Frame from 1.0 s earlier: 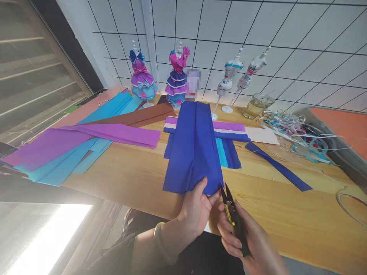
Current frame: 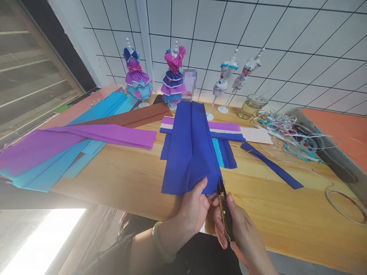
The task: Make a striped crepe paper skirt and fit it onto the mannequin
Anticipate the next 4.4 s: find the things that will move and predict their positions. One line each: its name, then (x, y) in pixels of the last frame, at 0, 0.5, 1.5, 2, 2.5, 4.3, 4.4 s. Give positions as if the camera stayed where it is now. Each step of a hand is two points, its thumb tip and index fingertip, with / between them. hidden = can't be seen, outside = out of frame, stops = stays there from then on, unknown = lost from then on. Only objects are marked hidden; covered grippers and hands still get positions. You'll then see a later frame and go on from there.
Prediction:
black and yellow thread snips: (225, 209) (222, 201) (222, 200) (223, 196) (224, 193) (225, 184) (225, 184)
right hand: (227, 195)/(215, 211) (226, 188)/(215, 216) (225, 186)/(215, 208) (225, 183)/(214, 201) (226, 179)/(215, 197) (225, 167)/(217, 186) (225, 168)/(217, 187)

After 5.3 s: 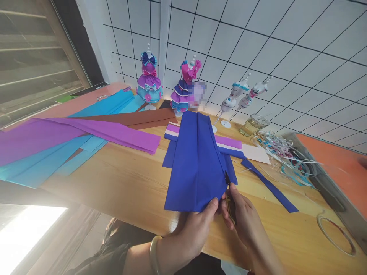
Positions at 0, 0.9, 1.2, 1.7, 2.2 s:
black and yellow thread snips: (230, 199) (230, 195) (230, 192) (229, 189) (229, 186)
right hand: (233, 183)/(221, 202) (231, 179)/(226, 210) (231, 175)/(227, 209) (230, 174)/(226, 205) (227, 172)/(226, 202)

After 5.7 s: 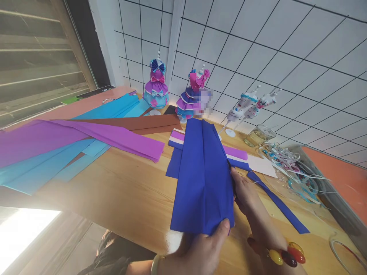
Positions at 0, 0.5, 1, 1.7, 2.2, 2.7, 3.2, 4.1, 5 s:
large dark blue crepe paper sheet: hidden (204, 176) (205, 177) (205, 179) (205, 177) (200, 181) (190, 177) (190, 172) (189, 175)
black and yellow thread snips: (232, 168) (231, 165) (231, 163) (229, 161) (229, 160) (262, 202) (262, 210) (269, 219) (269, 219)

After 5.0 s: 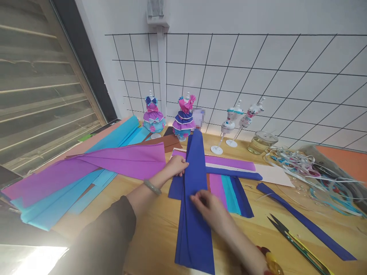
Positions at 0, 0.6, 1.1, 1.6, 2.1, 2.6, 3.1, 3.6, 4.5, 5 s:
large dark blue crepe paper sheet: (195, 195) (196, 196) (197, 197) (197, 198) (194, 194) (216, 195) (215, 208) (205, 212) stops
left hand: (189, 164)/(186, 171) (199, 170)/(201, 172) (196, 167)/(196, 168) (202, 176)/(197, 167) (188, 163)/(185, 158) (205, 166)/(205, 166) (209, 203)/(204, 206) (197, 230)/(196, 223) (190, 198)/(189, 202) (190, 196)/(192, 199)
right hand: (191, 196)/(196, 206) (199, 165)/(201, 170) (203, 166)/(204, 170) (203, 173)/(204, 177) (202, 174)/(207, 179) (217, 170)/(218, 179) (226, 201)/(232, 213) (218, 225)/(214, 211) (211, 211)/(212, 222) (215, 215)/(211, 212)

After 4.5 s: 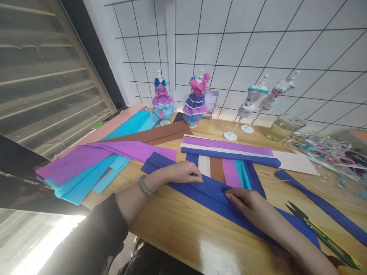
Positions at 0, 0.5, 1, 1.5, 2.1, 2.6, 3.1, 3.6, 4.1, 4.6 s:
large dark blue crepe paper sheet: (213, 196) (215, 195) (219, 196) (222, 198) (217, 196) (213, 195) stops
left hand: (203, 182)/(202, 186) (203, 180)/(205, 183) (201, 185)/(203, 185) (201, 181)/(199, 183) (201, 180)/(201, 181) (201, 178)/(201, 180) (194, 169)/(181, 175) (191, 175)/(189, 176) (191, 175)/(189, 175) (196, 174)/(192, 177)
right hand: (225, 195)/(225, 205) (229, 199)/(223, 196) (246, 211)/(236, 199) (253, 208)/(260, 221) (235, 192)/(232, 198) (227, 190)/(225, 195) stops

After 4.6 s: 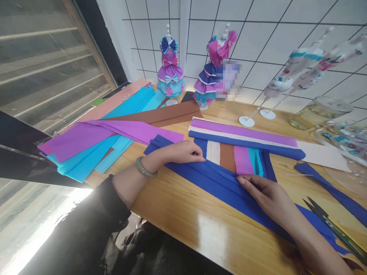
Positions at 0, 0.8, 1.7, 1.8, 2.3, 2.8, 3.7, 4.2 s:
large dark blue crepe paper sheet: (221, 183) (216, 182) (216, 180) (216, 181) (217, 181) (218, 183) (217, 181) (213, 180)
left hand: (205, 161)/(200, 164) (176, 142)/(172, 145) (186, 155)/(188, 155) (185, 154)/(191, 154) (186, 154)/(189, 155) (193, 156)/(190, 158) (194, 158)/(193, 159) (193, 158)/(194, 158)
right hand: (239, 181)/(235, 184) (237, 185)/(234, 187) (237, 187)/(235, 187) (237, 186)/(236, 188) (240, 184)/(239, 189) (241, 184)/(238, 187) (237, 184)/(232, 180) (215, 169)/(217, 179)

